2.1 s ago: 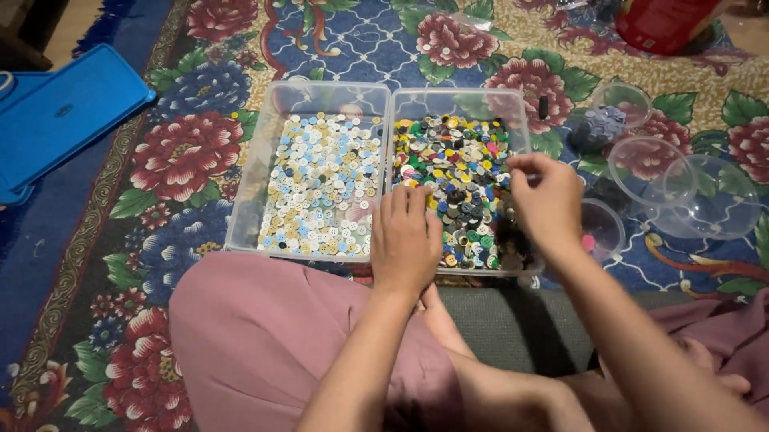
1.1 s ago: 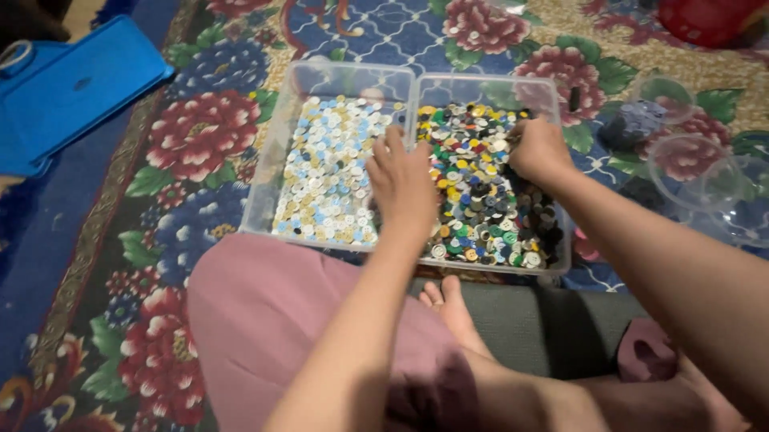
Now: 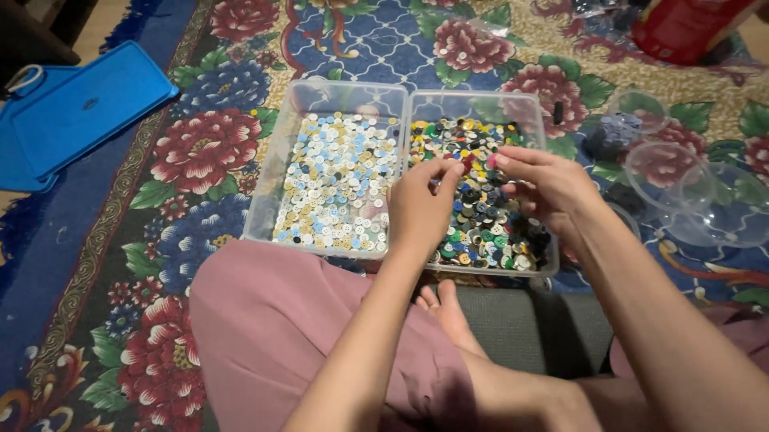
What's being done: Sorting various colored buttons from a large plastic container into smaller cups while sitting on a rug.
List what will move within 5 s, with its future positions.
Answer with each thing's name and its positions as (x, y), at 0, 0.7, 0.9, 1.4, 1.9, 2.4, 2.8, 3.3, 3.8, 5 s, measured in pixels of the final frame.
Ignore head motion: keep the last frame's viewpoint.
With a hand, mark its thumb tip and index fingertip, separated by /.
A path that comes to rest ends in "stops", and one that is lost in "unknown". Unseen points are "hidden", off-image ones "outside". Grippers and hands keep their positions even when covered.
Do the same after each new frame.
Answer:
dark red button: hidden hidden hidden hidden hidden hidden hidden (515, 185) (515, 204) hidden
left hand: (458, 171)/(459, 176) (413, 191)/(416, 183) (450, 196)/(434, 186) (436, 207)/(437, 191) (400, 193)/(408, 181) (425, 170)/(420, 180) (466, 166)/(460, 182) (431, 183)/(428, 175) (443, 165)/(436, 165) (451, 223)/(446, 202)
right hand: (496, 159)/(501, 150) (608, 213)/(613, 204) (587, 210)/(604, 203) (567, 226)/(553, 215) (518, 239)/(521, 237) (523, 215)/(523, 202) (497, 179)/(491, 178) (523, 190)/(529, 194) (524, 209)/(519, 195) (603, 217)/(605, 218)

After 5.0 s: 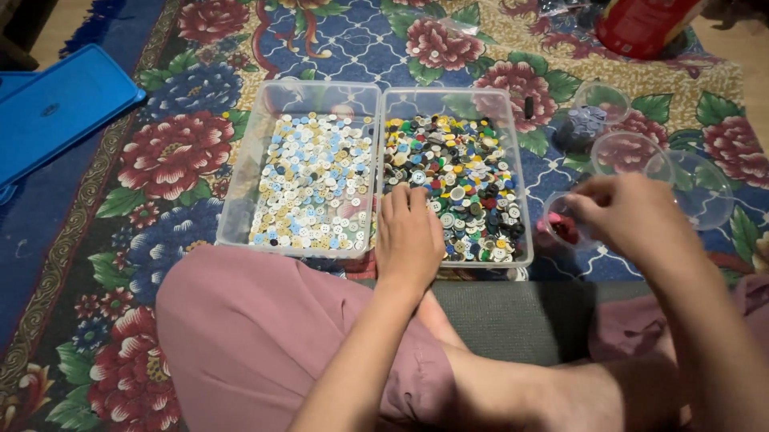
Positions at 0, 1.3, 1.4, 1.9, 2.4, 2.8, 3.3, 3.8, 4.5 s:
left hand: (428, 216)/(423, 195) (425, 215)/(438, 197) (428, 219)/(422, 193) (424, 177)/(433, 158) (441, 183)/(431, 176) (443, 176)/(433, 175) (466, 199)/(454, 197) (477, 145)/(483, 144) (479, 182)/(478, 178)
right hand: (574, 204)/(576, 204) (473, 219)/(460, 203) (472, 207)/(454, 192) (469, 210)/(455, 204) (480, 218)/(464, 208) (480, 215)/(467, 210) (470, 205)/(468, 202) (569, 211)/(592, 192) (543, 226)/(549, 202)

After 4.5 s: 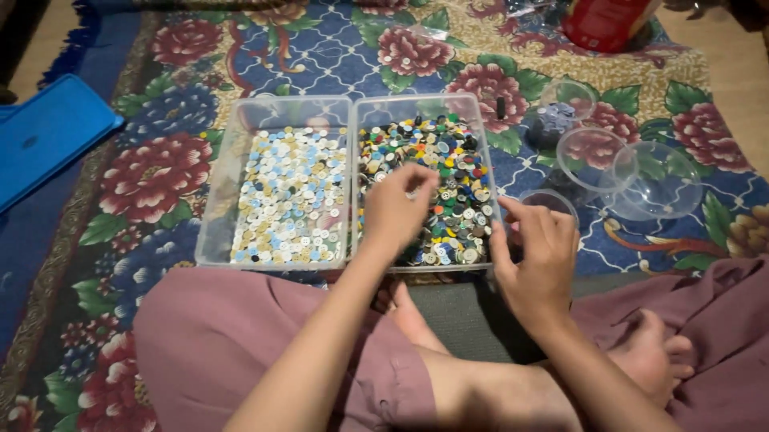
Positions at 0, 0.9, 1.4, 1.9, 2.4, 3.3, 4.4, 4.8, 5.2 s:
left hand: (435, 186)/(435, 182) (402, 221)/(385, 222) (399, 196)/(379, 206) (379, 158)/(389, 163) (357, 198)/(368, 184) (439, 217)/(423, 188) (404, 178)/(379, 164) (413, 181)/(389, 170) (394, 198)/(377, 182)
right hand: (495, 226)/(497, 203) (514, 222)/(508, 203) (441, 211)/(466, 219) (465, 127)/(444, 146) (466, 201)/(462, 195) (436, 322)/(437, 327) (444, 226)/(439, 224) (443, 232)/(445, 230) (447, 242)/(453, 236)

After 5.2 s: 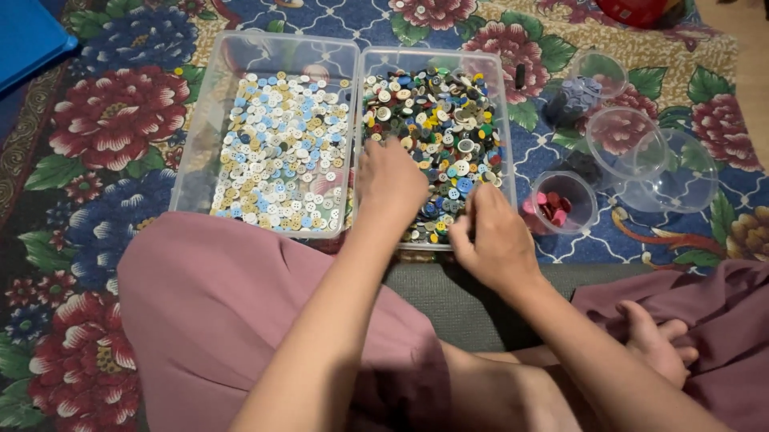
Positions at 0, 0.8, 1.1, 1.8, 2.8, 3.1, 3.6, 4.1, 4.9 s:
left hand: (407, 168)/(388, 149) (395, 145)/(392, 136) (372, 155)/(380, 134) (383, 170)/(384, 161) (393, 171)/(382, 176) (367, 173)/(378, 160) (368, 169)/(383, 157) (357, 170)/(381, 150) (407, 156)/(411, 152)
right hand: (465, 221)/(472, 216) (452, 218)/(459, 198) (449, 189)/(448, 176) (413, 152)/(413, 139) (574, 194)/(581, 167) (449, 169)/(483, 140) (400, 192)/(379, 174) (433, 160)/(453, 136) (471, 177)/(463, 155)

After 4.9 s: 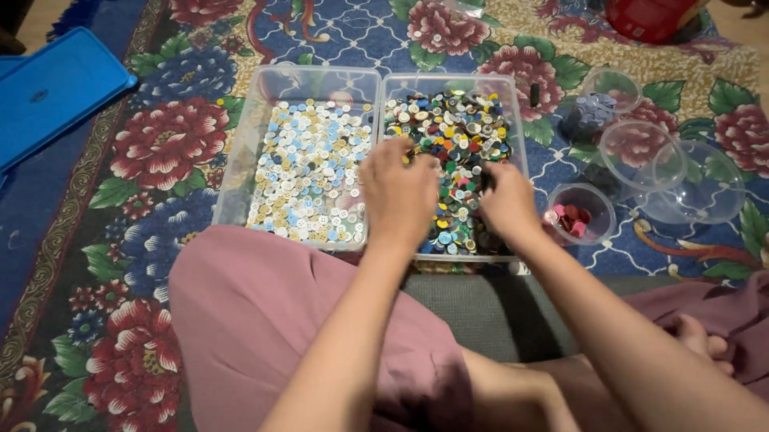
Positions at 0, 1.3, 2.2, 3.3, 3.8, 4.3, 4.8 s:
handful of mixed colored buttons: hidden hidden hidden hidden (475, 132) (468, 164) (462, 193)
left hand: (427, 172)/(430, 168) (456, 191)/(457, 181) (454, 177)/(455, 176) (416, 193)/(423, 183) stops
right hand: (490, 190)/(482, 170) (467, 188)/(471, 185) (463, 180)/(463, 170) (465, 190)/(463, 199) (501, 106)/(488, 104) (461, 216)/(487, 223) (484, 163)/(472, 181)

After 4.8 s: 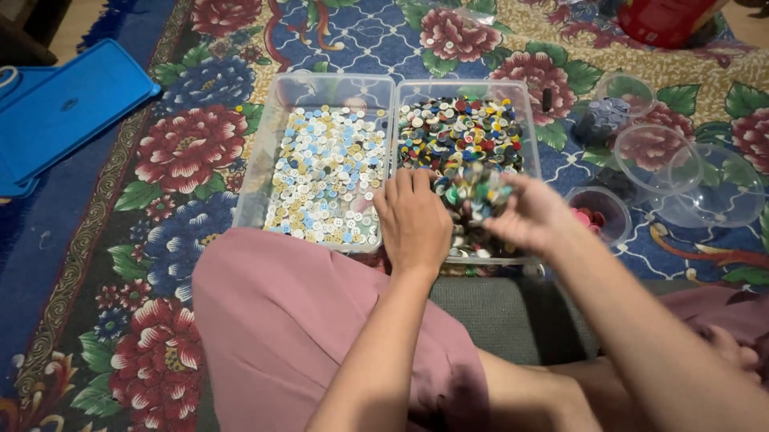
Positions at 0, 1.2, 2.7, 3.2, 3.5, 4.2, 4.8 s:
handful of mixed colored buttons: (476, 194) hidden hidden hidden (475, 197) (481, 173) (486, 152)
left hand: (425, 192)/(433, 181) (431, 194)/(427, 179) (446, 187)/(437, 178) (444, 180)/(420, 157) (449, 178)/(465, 154) (448, 191)/(408, 200) (442, 131)/(429, 136)
right hand: (498, 164)/(486, 182) (468, 120)/(472, 119) (493, 250)/(482, 235) (495, 246)/(488, 246) (497, 248)/(490, 248) (487, 212)/(503, 223) (538, 114)/(522, 127)

